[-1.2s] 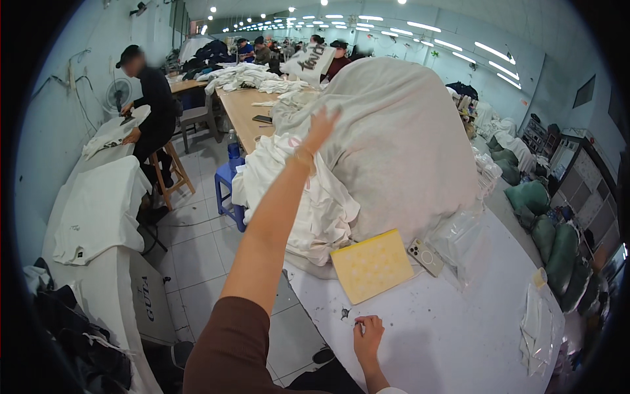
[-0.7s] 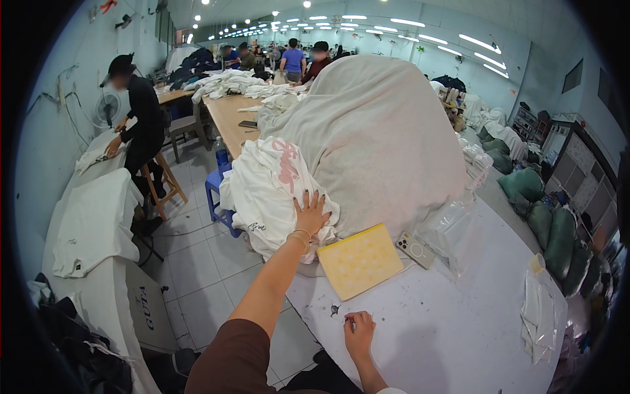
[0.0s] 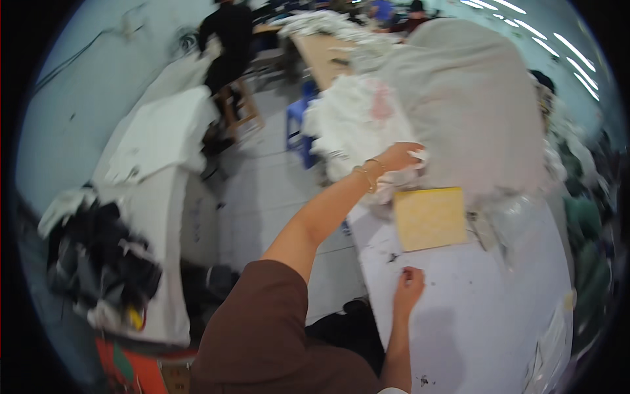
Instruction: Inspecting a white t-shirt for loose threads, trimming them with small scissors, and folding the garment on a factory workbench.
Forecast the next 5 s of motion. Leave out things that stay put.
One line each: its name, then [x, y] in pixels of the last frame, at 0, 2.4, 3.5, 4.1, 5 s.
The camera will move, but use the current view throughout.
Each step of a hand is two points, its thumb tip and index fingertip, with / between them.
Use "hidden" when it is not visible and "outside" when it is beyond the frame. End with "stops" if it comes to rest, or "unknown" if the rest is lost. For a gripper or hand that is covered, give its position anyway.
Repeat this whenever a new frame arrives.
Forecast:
white t-shirt with black script logo: [396, 177] [435, 308] [449, 325] [403, 344] [555, 334]
left hand: [418, 162]/[421, 151] [466, 158]/[476, 149] [452, 239]/[455, 234] [416, 273]/[418, 267] [590, 105]/[585, 110]
right hand: [403, 275]/[404, 272] [531, 369]/[542, 370] outside [477, 357]/[479, 352] unknown

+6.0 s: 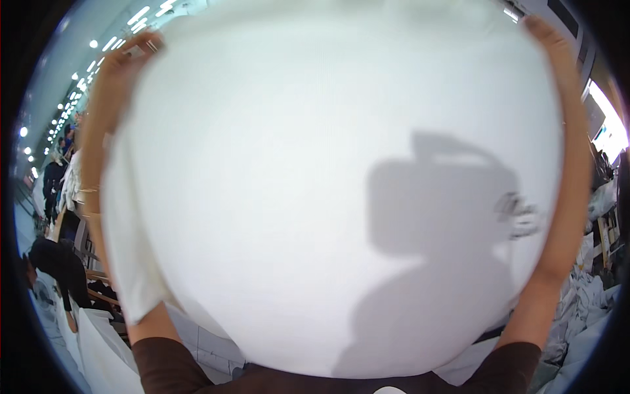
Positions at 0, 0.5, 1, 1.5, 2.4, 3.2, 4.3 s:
white t-shirt with black script logo: [330, 187] [339, 243] [339, 243] [339, 243] [333, 265] [339, 265] [330, 265]
small red-handled thread scissors: [475, 188] [475, 188] [475, 188] [475, 188] [475, 188] [482, 191] [365, 196]
left hand: [150, 55]/[158, 43] [155, 292]/[133, 217] unknown
right hand: [527, 34]/[514, 31] [390, 206]/[392, 189] [392, 207]/[393, 191] [408, 191]/[405, 182] [429, 220]/[418, 207] [484, 202]/[489, 192] [376, 192]/[370, 187]

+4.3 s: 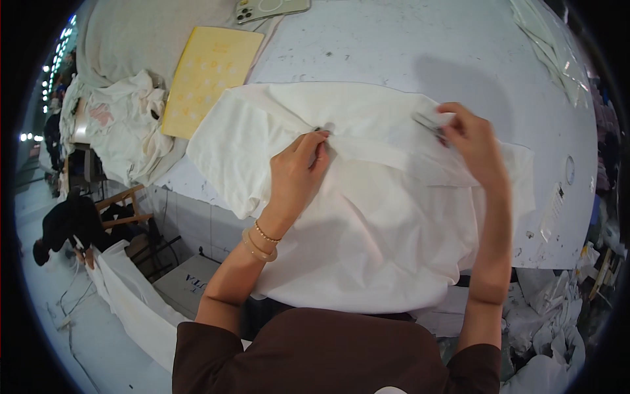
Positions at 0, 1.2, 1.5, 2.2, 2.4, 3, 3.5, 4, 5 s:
small red-handled thread scissors: [431, 126] [431, 125] [482, 104] [494, 87] [478, 73] [414, 98] [358, 134] [363, 135] [453, 141]
left hand: [320, 146]/[322, 140] [321, 145]/[323, 140] [325, 146]/[326, 141] [322, 146]/[322, 141] [320, 147]/[320, 143] [324, 143]/[323, 140] [325, 142]/[325, 136] [329, 149]/[333, 139] [356, 122]/[359, 107]
right hand: [450, 128]/[442, 116] [440, 132]/[437, 127] [495, 106]/[491, 105] [492, 79]/[502, 95] [481, 85]/[487, 87] [421, 106]/[416, 97] [363, 139]/[369, 127] [367, 140]/[374, 126] [449, 147]/[460, 138]

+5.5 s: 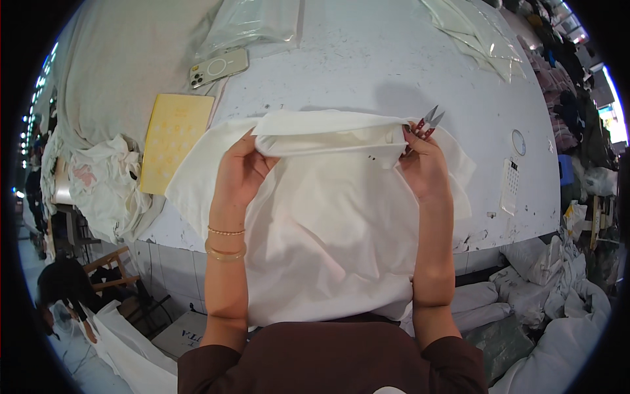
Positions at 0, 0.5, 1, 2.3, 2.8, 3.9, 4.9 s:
white t-shirt with black script logo: [330, 212] [334, 218] [328, 219] [331, 203] [315, 200] [328, 195] [351, 197]
small red-handled thread scissors: [426, 124] [431, 129] [436, 133] [383, 80] [445, 127] [504, 151] [515, 152]
left hand: [252, 131]/[267, 124] [240, 131]/[254, 127] [258, 134]/[265, 132] [260, 94]/[253, 88] [190, 188]/[180, 191] [209, 191]/[201, 168] [258, 146]/[265, 106]
right hand: [407, 129]/[403, 126] [422, 137]/[413, 135] [424, 140]/[417, 138] [393, 92]/[397, 87] [442, 131]/[443, 122] [502, 153]/[506, 153] [510, 152]/[516, 150]

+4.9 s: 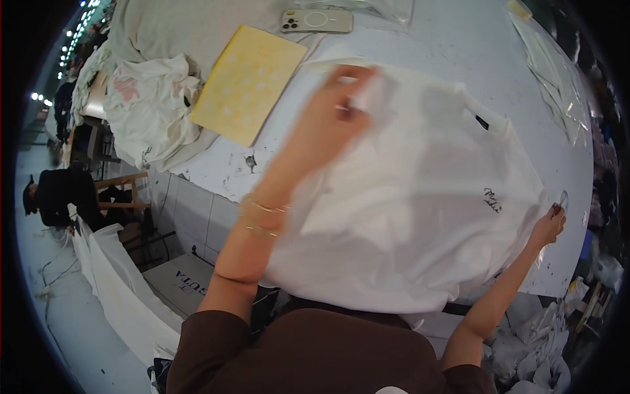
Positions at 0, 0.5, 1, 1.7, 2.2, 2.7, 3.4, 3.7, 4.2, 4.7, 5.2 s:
white t-shirt with black script logo: [413, 197] [428, 206] [418, 212] [420, 208] [409, 208] [396, 176] [406, 176] [415, 182] [407, 183] stops
small red-handled thread scissors: [557, 208] [511, 220] [433, 223] [457, 198] [453, 160] [530, 236] [544, 200] [541, 212] [525, 193] [520, 230] [481, 214]
left hand: [358, 115]/[377, 79] [414, 309]/[441, 299] [385, 213]/[401, 203] [412, 195]/[414, 189] [333, 99]/[316, 107] [347, 145]/[357, 126] [409, 303]/[422, 293] [430, 295]/[439, 291] [415, 234]/[412, 232] [448, 191]/[450, 189] [466, 186]/[465, 189]
right hand: [553, 206]/[558, 207] [508, 216]/[504, 212] [426, 227]/[432, 223] [435, 199]/[439, 194] [438, 161]/[443, 162] [527, 233]/[524, 235] [536, 197]/[535, 203] [529, 213]/[532, 219] [513, 199]/[503, 190] [513, 226]/[505, 219] [462, 218]/[477, 195]

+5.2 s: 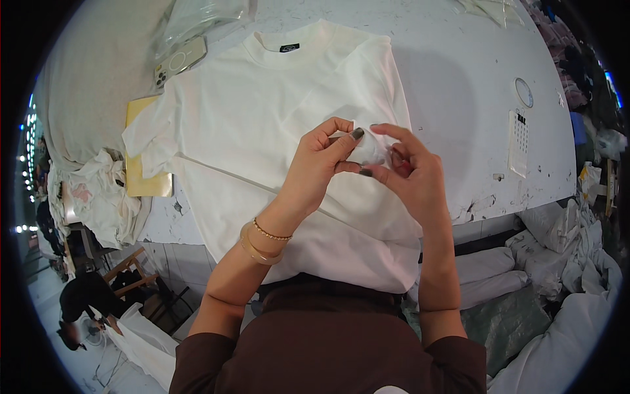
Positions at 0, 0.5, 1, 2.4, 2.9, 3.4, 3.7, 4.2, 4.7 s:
white t-shirt with black script logo: [300, 158] [296, 156] [297, 155] [306, 155] [298, 148] [313, 110] [311, 109] [308, 121] [297, 94]
small red-handled thread scissors: [396, 155] [400, 153] [403, 149] [476, 167] [528, 105] [511, 5] [508, 64] [487, 173] [495, 131]
left hand: [356, 134]/[360, 137] [351, 127]/[355, 130] [352, 129]/[355, 132] [185, 165]/[189, 177] [139, 155]/[140, 152] [141, 80]/[145, 78] [154, 128]/[157, 115] [182, 204]/[190, 192] [177, 173]/[182, 170]
right hand: [372, 170]/[380, 136] [392, 167]/[399, 145] [393, 163]/[402, 144] [471, 165]/[473, 175] [514, 92]/[518, 100] outside/[491, 6] [494, 67]/[490, 72] [481, 183]/[469, 171] [481, 133]/[481, 133]

